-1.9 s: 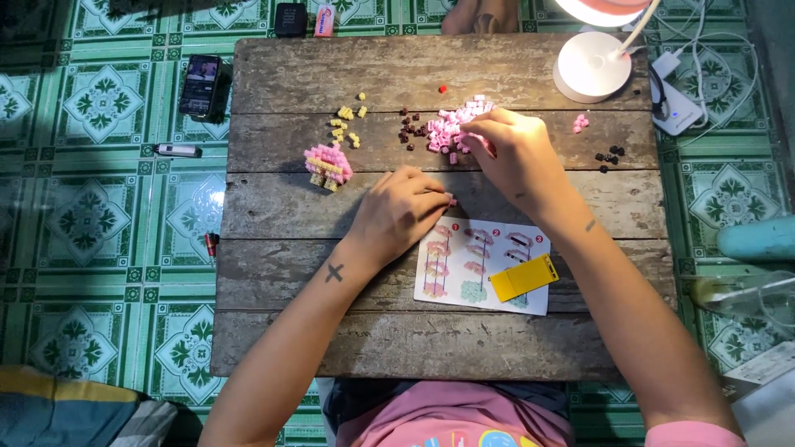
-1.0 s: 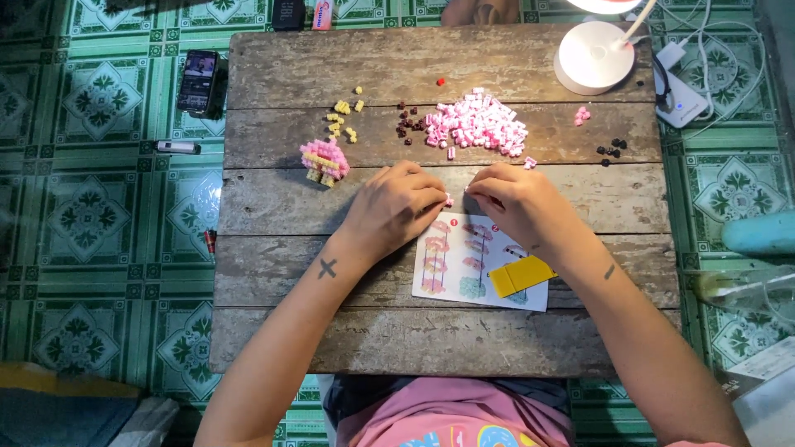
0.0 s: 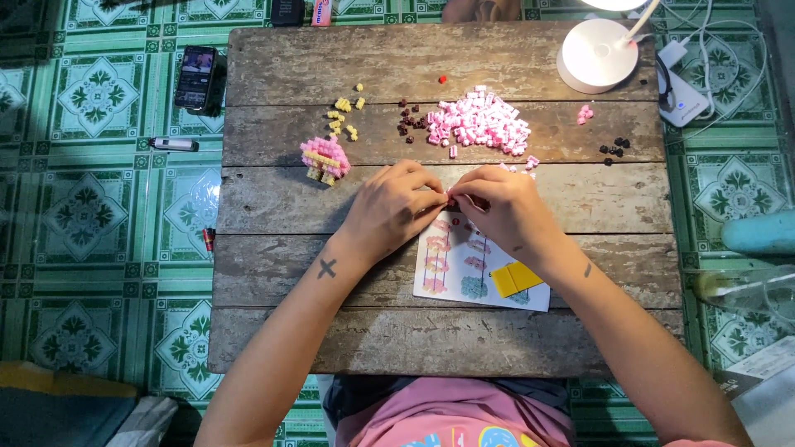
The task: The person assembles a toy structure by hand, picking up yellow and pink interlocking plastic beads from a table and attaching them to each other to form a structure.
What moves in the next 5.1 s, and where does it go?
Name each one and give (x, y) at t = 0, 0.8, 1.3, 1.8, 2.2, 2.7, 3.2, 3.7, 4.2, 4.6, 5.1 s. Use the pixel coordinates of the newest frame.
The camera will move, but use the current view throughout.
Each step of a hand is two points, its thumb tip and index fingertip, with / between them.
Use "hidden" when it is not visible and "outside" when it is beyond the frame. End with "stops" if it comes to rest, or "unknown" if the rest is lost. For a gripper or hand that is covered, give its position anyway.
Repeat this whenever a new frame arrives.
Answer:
right hand: (461, 201)/(455, 196) (465, 156)/(454, 151) (483, 178)/(476, 168) (473, 199)/(464, 187) (466, 195)/(461, 189) (464, 197)/(462, 192) (477, 146)/(474, 137) (469, 139)/(466, 137) (475, 199)/(469, 193) (465, 196)/(466, 192) (467, 197)/(464, 192)

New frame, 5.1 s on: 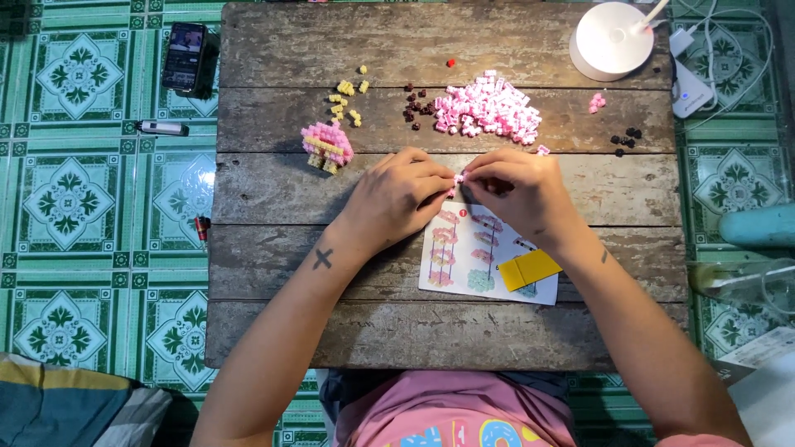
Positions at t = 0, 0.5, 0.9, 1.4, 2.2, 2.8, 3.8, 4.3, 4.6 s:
small pink bead assembly: (455, 184) (458, 179) (459, 178) (460, 181) (461, 178) (461, 178) (443, 182) (469, 169) (469, 170)
left hand: (443, 192)/(449, 189) (442, 197)/(439, 193) (440, 199)/(435, 192) (446, 195)/(454, 184) (446, 195)/(455, 186) (445, 197)/(455, 185) (451, 186)/(455, 171) (472, 177)/(476, 158) (471, 178)/(476, 159)
right hand: (474, 186)/(471, 180) (471, 150)/(470, 142) (459, 142)/(462, 132) (487, 187)/(482, 181) (476, 182)/(476, 175) (475, 183)/(477, 176) (485, 156)/(484, 143) (492, 164)/(490, 152) (492, 168)/(490, 154)

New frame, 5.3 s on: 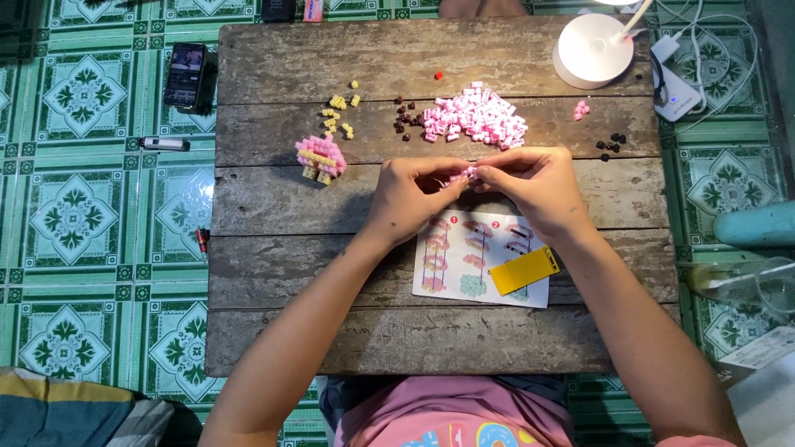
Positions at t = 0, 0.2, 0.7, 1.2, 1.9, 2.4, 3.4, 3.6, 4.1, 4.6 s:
small pink bead assembly: (461, 176) (462, 176) (462, 178) (463, 177) (461, 174) (465, 173) (464, 177) (463, 176) (461, 177) (422, 182)
left hand: (459, 185)/(465, 166) (460, 187)/(466, 168) (462, 187)/(468, 168) (461, 187)/(467, 168) (458, 185)/(463, 164) (459, 185)/(463, 164) (457, 186)/(464, 167) (456, 186)/(464, 167) (455, 185)/(462, 168) (431, 175)/(437, 164)
right hand: (473, 173)/(478, 161) (471, 175)/(477, 161) (474, 172)/(478, 161) (473, 174)/(478, 162) (473, 174)/(476, 159) (475, 171)/(479, 157) (474, 177)/(475, 162) (478, 174)/(476, 161) (472, 175)/(471, 161) (460, 138)/(453, 133)

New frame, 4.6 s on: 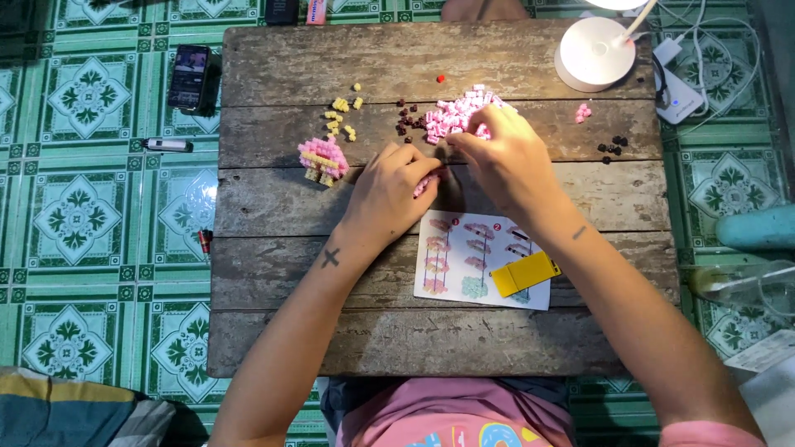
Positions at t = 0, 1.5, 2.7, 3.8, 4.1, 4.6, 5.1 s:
small pink bead assembly: (425, 185) (447, 181) (436, 186) (436, 186) (437, 185) (445, 177) (453, 185)
left hand: (433, 179)/(439, 167) (431, 197)/(436, 190) (396, 172)/(433, 157) (406, 171)/(437, 165) (429, 168)/(444, 163) (447, 182)/(447, 169) (455, 191)/(461, 177)
right hand: (463, 142)/(456, 136) (465, 190)/(464, 185) (470, 144)/(469, 139) (493, 194)/(482, 181) (492, 201)/(482, 190) (483, 203)/(476, 192) (480, 200)/(477, 186)

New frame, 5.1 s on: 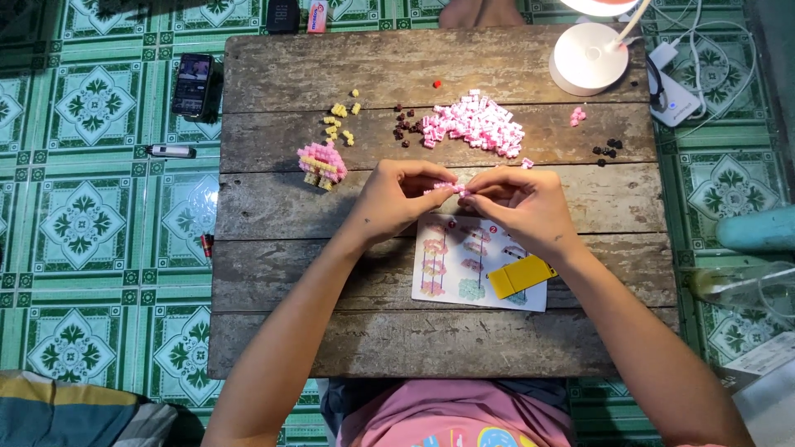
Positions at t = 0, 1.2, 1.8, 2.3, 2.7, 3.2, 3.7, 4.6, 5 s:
small pink bead assembly: (446, 189) (436, 192) (416, 179) (423, 183) (426, 186) (431, 185) (432, 185) (439, 187) (432, 183)
pink interlocking bead: hidden hidden hidden (466, 175) (455, 187) (451, 187) (449, 187) hidden hidden
left hand: (447, 195)/(453, 181) (452, 204)/(456, 180) (411, 146)/(431, 164) (433, 181)/(433, 170) (435, 190)/(436, 178) (440, 192)/(440, 178) stops
right hand: (472, 204)/(470, 190) (459, 202)/(461, 189) (455, 129)/(462, 131) (470, 179)/(461, 168) (459, 188)/(456, 186) (463, 192)/(457, 195) (464, 193)/(455, 192) (531, 163)/(523, 150) (512, 172)/(509, 167)

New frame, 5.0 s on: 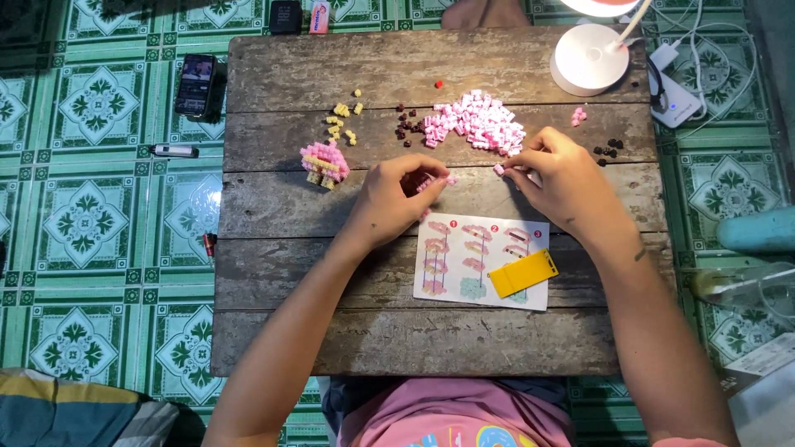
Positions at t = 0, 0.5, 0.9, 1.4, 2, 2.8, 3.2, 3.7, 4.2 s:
small pink bead assembly: (434, 183) (446, 181) (453, 178) (455, 181) (456, 181) (453, 185) (453, 177) stops
pink interlocking bead: (499, 169) (486, 176) (469, 173) (465, 177) (465, 179) hidden hidden hidden hidden
left hand: (439, 190)/(445, 179) (444, 186)/(445, 176) (448, 186)/(450, 171) (448, 194)/(454, 176) (450, 195)/(455, 176) (455, 199)/(458, 182) (453, 189)/(455, 174) (452, 185)/(454, 177) (449, 180)/(453, 174)
right hand: (514, 173)/(511, 168) (493, 180)/(487, 170) (479, 184)/(475, 169) (473, 188)/(467, 172) (469, 188)/(468, 170) (470, 194)/(467, 178) (571, 123)/(577, 118) (574, 123)/(577, 123) (558, 131)/(557, 135)

